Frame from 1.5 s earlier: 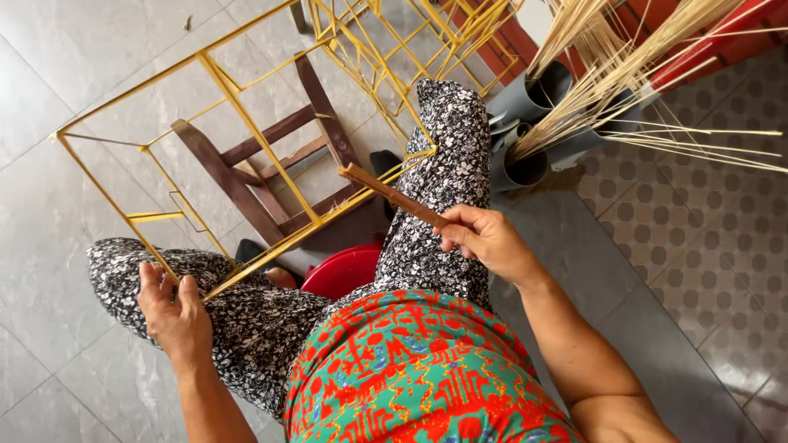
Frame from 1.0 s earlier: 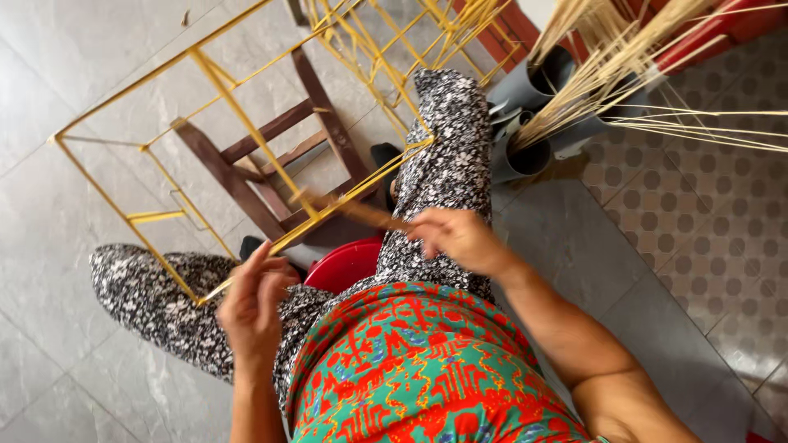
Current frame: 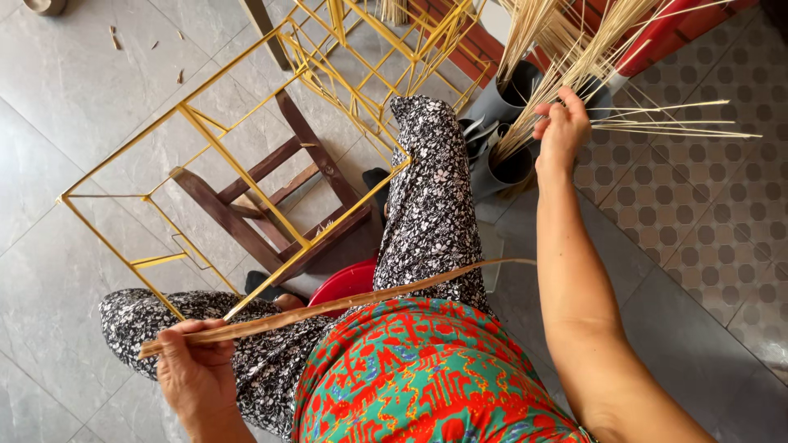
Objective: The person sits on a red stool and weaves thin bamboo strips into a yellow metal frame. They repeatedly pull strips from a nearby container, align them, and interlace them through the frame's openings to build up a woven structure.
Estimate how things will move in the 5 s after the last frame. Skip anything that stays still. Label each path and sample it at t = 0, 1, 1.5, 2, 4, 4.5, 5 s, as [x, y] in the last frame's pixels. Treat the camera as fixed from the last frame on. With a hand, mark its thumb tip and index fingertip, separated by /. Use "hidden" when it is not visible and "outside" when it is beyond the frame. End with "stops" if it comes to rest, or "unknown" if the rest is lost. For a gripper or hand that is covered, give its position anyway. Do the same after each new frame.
long brown bamboo stick: [339, 304] [322, 259] [319, 271] stops
large bundle of thin bamboo strips: [612, 37] [612, 37] [628, 2] hidden hidden hidden hidden
left hand: [159, 335]/[197, 330] [131, 331]/[108, 341] [123, 354]/[65, 381] [130, 330]/[77, 332] unknown
right hand: [557, 103]/[560, 80] [617, 67]/[639, 38] [597, 6]/[587, 22] unknown

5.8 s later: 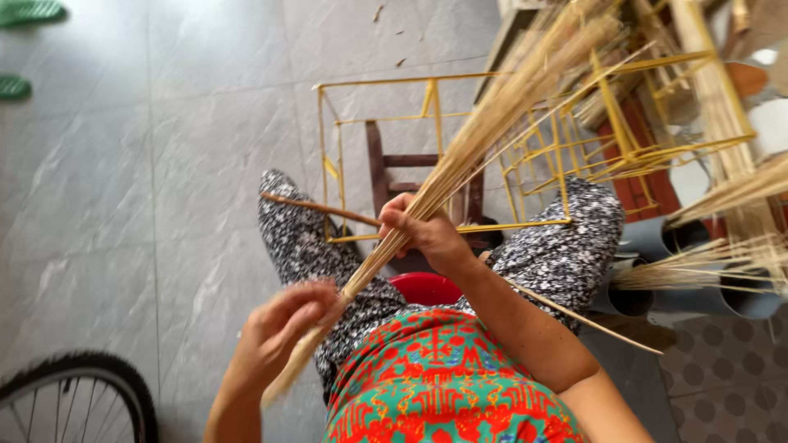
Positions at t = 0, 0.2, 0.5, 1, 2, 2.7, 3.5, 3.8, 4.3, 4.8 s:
large bundle of thin bamboo strips: [441, 185] [366, 198] [393, 198] [391, 196] [397, 193] [399, 193] [404, 199] [399, 189] [403, 200] [383, 200]
small bunch of thin bamboo strips: hidden hidden hidden hidden [464, 203] [474, 202] [465, 190] [472, 204] [479, 208] [475, 218]
left hand: [322, 311]/[330, 286] [372, 268]/[358, 222] [378, 238]/[384, 233] [385, 246]/[391, 239] [388, 248]/[392, 243] [391, 247]/[393, 252] [400, 246]/[402, 241] [392, 240]/[397, 231] [397, 250]/[398, 236] [385, 244]/[384, 233]
right hand: [394, 212]/[389, 217] [370, 240]/[363, 235] [399, 221]/[392, 216] [415, 214]/[410, 210] [428, 213]/[418, 206] [430, 218]/[426, 222] [440, 210]/[438, 210] [434, 207]/[425, 206] [423, 220]/[420, 216] [439, 213]/[430, 217]

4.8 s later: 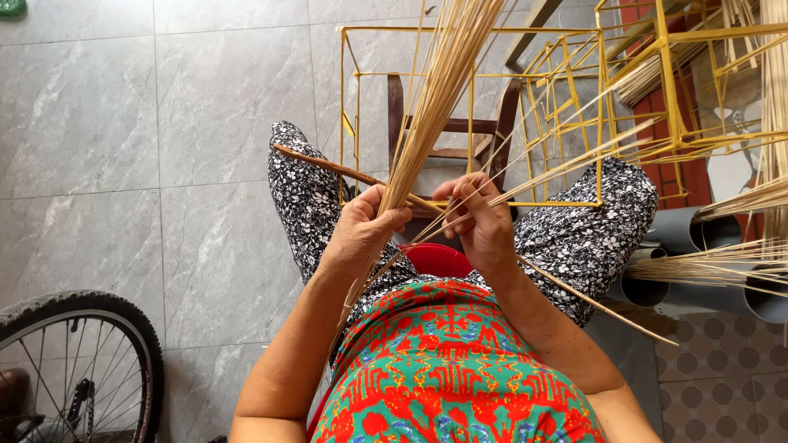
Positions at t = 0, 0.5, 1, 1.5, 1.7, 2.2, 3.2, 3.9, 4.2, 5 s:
large bundle of thin bamboo strips: [410, 166] [423, 166] [435, 172] [446, 173] [438, 172] [439, 175] [436, 173] [436, 174] [423, 170] [432, 171]
left hand: [408, 213]/[407, 201] [416, 210]/[416, 205] [421, 210]/[422, 208] [429, 221]/[424, 214] [424, 214]/[421, 210] [427, 220]/[421, 214] [426, 219]/[420, 215] [423, 218]/[422, 216] [416, 212]/[415, 212] [421, 214]/[422, 214]
right hand: [470, 186]/[459, 189] [486, 187]/[455, 182] [469, 189]/[457, 190] [461, 190]/[458, 185] [461, 190]/[460, 188] [470, 188]/[468, 177] [479, 187]/[477, 181] [471, 190]/[469, 191] [471, 190]/[469, 192] [481, 185]/[469, 196]

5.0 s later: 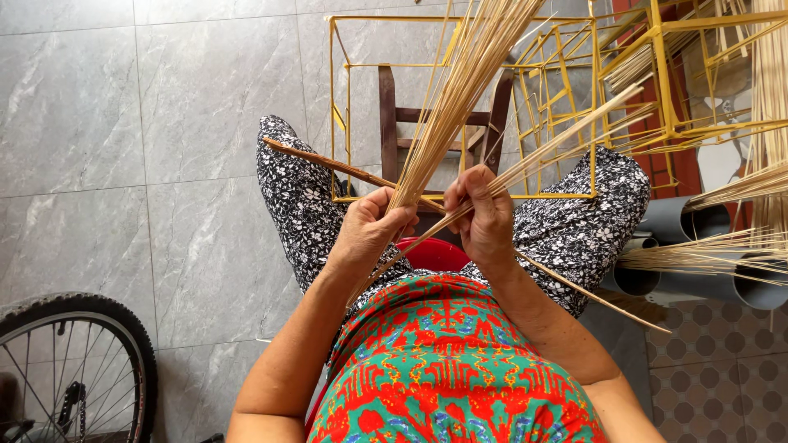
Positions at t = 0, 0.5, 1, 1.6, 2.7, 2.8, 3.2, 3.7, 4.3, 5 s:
large bundle of thin bamboo strips: [422, 164] [434, 169] [430, 168] [422, 165] [415, 162] [409, 163] [425, 164] [438, 170] [439, 168] [422, 164]
left hand: [413, 207]/[413, 207] [423, 220]/[418, 213] [419, 217]/[416, 211] [415, 210]/[413, 205] [413, 209]/[406, 206] [410, 207]/[404, 204] [417, 211]/[413, 208] [423, 217]/[418, 217] [424, 218]/[420, 218] [414, 208]/[414, 211]
right hand: [472, 177]/[461, 188] [451, 186]/[440, 186] [455, 186]/[446, 180] [453, 187]/[450, 188] [461, 181]/[452, 188] [462, 179]/[455, 185] [460, 181]/[452, 179] [456, 184]/[455, 182] [461, 183]/[455, 175] [466, 182]/[460, 181]

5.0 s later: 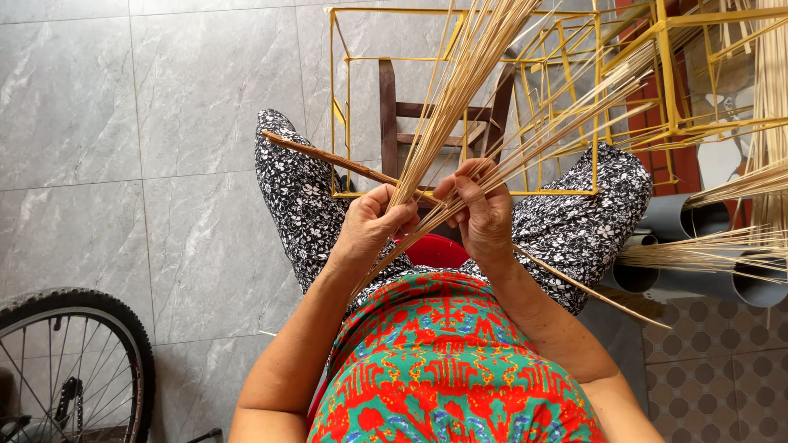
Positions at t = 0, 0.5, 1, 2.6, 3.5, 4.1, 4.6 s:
large bundle of thin bamboo strips: [421, 160] [420, 159] [431, 156] [389, 168] outside outside outside
small bunch of thin bamboo strips: [502, 172] [499, 169] [505, 151] outside [693, 82] stops
left hand: [412, 204]/[412, 207] [413, 204]/[412, 207] [416, 205]/[412, 207] [370, 215]/[380, 221] outside outside [366, 88]/[375, 75]
right hand: [465, 178]/[459, 177] [463, 179]/[452, 170] [485, 167]/[468, 199] outside [460, 204]/[453, 155] outside outside

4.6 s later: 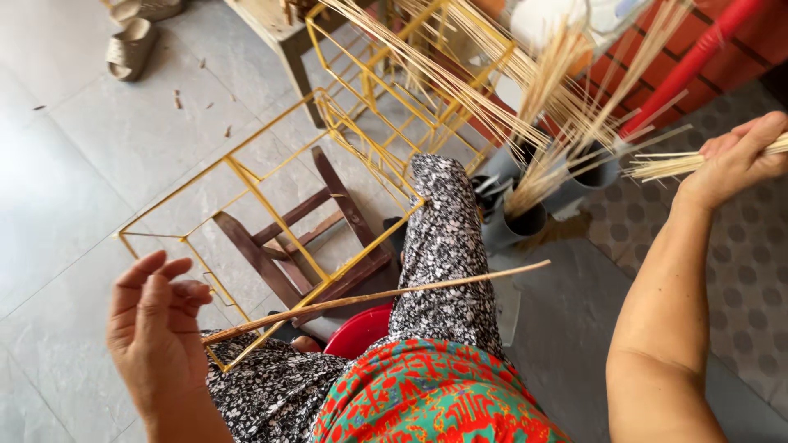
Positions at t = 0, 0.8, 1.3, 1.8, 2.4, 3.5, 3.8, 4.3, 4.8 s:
large bundle of thin bamboo strips: [770, 145] [677, 147] [671, 162] [680, 157] [194, 301] [196, 308] [205, 305] [242, 298] [268, 292]
single thin bamboo strip: hidden hidden hidden hidden hidden [411, 72] [426, 83] [462, 124] [600, 174]
left hand: [155, 278]/[158, 262] [176, 296]/[180, 279] [188, 296]/[193, 278] [207, 291]/[213, 275] [272, 272]/[285, 266] [266, 287]/[280, 278] [271, 286]/[285, 277] [277, 282]/[288, 275] [293, 276]/[303, 270]
right hand: [787, 113]/[744, 140] [620, 140]/[611, 147] [613, 154]/[604, 163] [693, 111]/[675, 112] [394, 183]/[379, 163] [474, 134]/[478, 147] [492, 151]/[496, 163] [555, 215]/[554, 219] [660, 261]/[650, 257]

